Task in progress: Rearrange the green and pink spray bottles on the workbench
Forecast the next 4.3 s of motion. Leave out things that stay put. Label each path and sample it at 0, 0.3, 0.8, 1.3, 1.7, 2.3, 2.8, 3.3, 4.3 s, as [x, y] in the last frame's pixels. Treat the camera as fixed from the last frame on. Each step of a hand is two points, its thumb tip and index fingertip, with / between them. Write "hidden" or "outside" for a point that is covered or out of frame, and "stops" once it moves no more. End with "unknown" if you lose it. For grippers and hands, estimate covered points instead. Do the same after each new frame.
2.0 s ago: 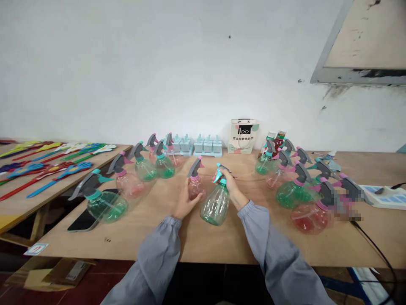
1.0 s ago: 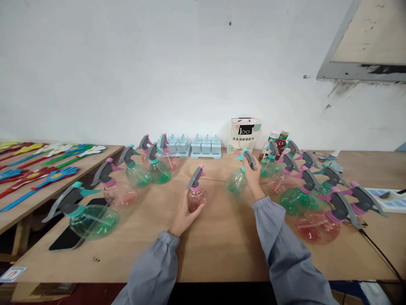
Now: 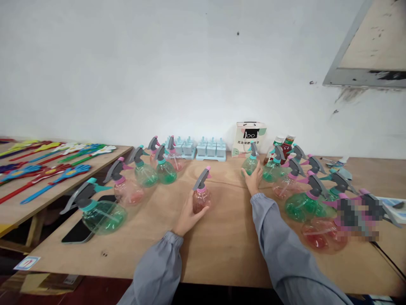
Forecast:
pink spray bottle: [202, 197] [201, 197] [213, 201] [223, 200] [230, 201] [230, 200] [229, 203] [231, 203] [256, 186]
green spray bottle: [165, 170] [165, 170] [165, 170] [165, 168] [185, 186] [199, 191] stops
left hand: [207, 206]/[198, 186] [206, 206]/[198, 187] [220, 212]/[207, 193] [172, 162]/[150, 156] [192, 180]/[183, 174] [207, 198]/[194, 183] stops
right hand: [242, 167]/[259, 161] [243, 167]/[261, 161] [203, 193]/[212, 173] [222, 176]/[220, 171] [228, 171]/[221, 168] [231, 174]/[229, 172] [228, 176]/[226, 176] [230, 177]/[227, 174] [258, 162]/[259, 167]

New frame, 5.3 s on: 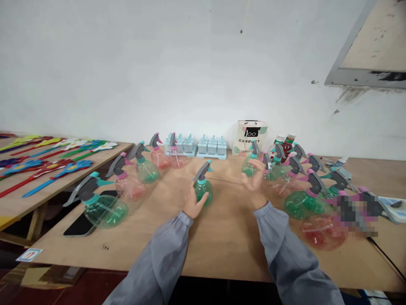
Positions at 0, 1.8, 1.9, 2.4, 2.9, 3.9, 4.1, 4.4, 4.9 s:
green spray bottle: [202, 188] [228, 196] [227, 197] [225, 199] [227, 201] [225, 201] [226, 201] [240, 203] [272, 200]
pink spray bottle: [176, 157] hidden [191, 188] stops
right hand: [239, 172]/[247, 161] [229, 170]/[224, 162] [228, 171]/[223, 162] [227, 174]/[220, 171] [229, 174]/[223, 171] [229, 174]/[224, 173] [229, 174]/[225, 172] [239, 175]/[238, 174] [273, 179]/[276, 177]

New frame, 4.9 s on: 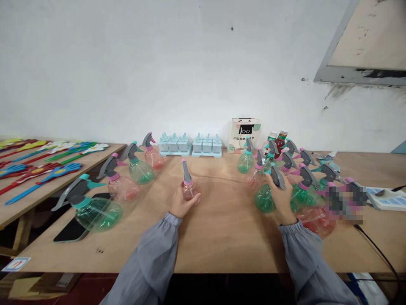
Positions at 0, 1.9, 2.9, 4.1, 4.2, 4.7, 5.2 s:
pink spray bottle: [188, 187] [219, 202] [217, 217] [216, 218] [216, 218] [214, 216] [265, 230]
green spray bottle: [97, 213] [112, 211] [187, 192] stops
left hand: [198, 193]/[187, 180] [132, 199]/[112, 201] [193, 187]/[186, 184] stops
right hand: [267, 175]/[270, 172] [219, 183]/[217, 176] [219, 183]/[217, 183] [223, 185]/[222, 188] [223, 185]/[222, 186] [225, 180]/[224, 187] [269, 198]/[269, 191]

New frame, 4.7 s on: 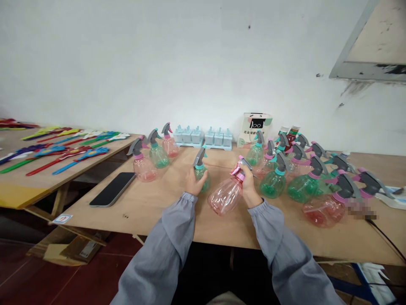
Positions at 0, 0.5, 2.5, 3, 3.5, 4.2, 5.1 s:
pink spray bottle: [226, 193] [274, 206] [290, 204] stops
green spray bottle: [200, 175] [201, 175] [223, 183] [225, 186] [226, 186] [224, 192] [225, 191]
pink spray bottle: [145, 166] [145, 166] [143, 164] [172, 169] [196, 173] stops
left hand: [206, 171]/[199, 166] [206, 171]/[200, 165] [157, 159]/[138, 155] unknown
right hand: [238, 162]/[236, 170] [279, 179]/[279, 175] [220, 168]/[221, 159] [232, 161]/[231, 158] [236, 162]/[235, 163] [234, 161]/[231, 164] [240, 159]/[234, 164]

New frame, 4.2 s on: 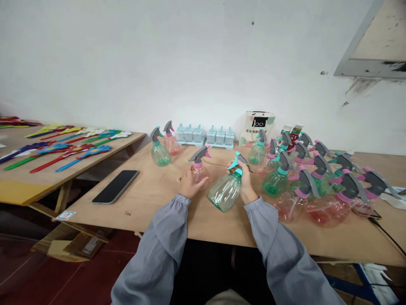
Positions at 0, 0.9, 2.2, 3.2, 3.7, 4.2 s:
green spray bottle: [226, 190] [228, 189] [237, 156] [241, 149] stops
pink spray bottle: [199, 172] [199, 172] [198, 171] [206, 174] [222, 185] [225, 184]
green spray bottle: [160, 152] [160, 152] [160, 152] [160, 152] [159, 151] [173, 158]
left hand: [205, 178]/[193, 166] [206, 178]/[193, 165] [206, 179]/[193, 165] [211, 185]/[202, 166] [163, 150]/[145, 146] [181, 156]/[168, 153]
right hand: [236, 159]/[233, 162] [242, 157]/[237, 163] [231, 160]/[244, 156] [206, 173]/[221, 150] [223, 171]/[228, 154] [226, 167]/[226, 166]

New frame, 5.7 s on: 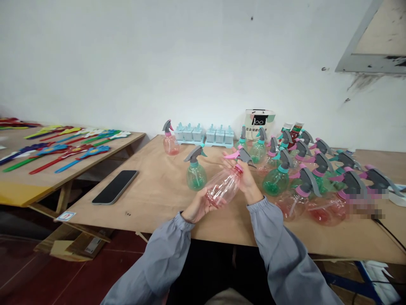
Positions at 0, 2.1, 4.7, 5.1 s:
pink spray bottle: [224, 186] hidden [246, 157] [246, 157]
green spray bottle: [196, 174] [194, 174] [222, 185] [225, 190]
pink spray bottle: [171, 142] [171, 142] [173, 138] [190, 170]
left hand: [211, 188]/[222, 188] [201, 177]/[193, 166] [179, 136]/[177, 137] [195, 170]/[187, 167]

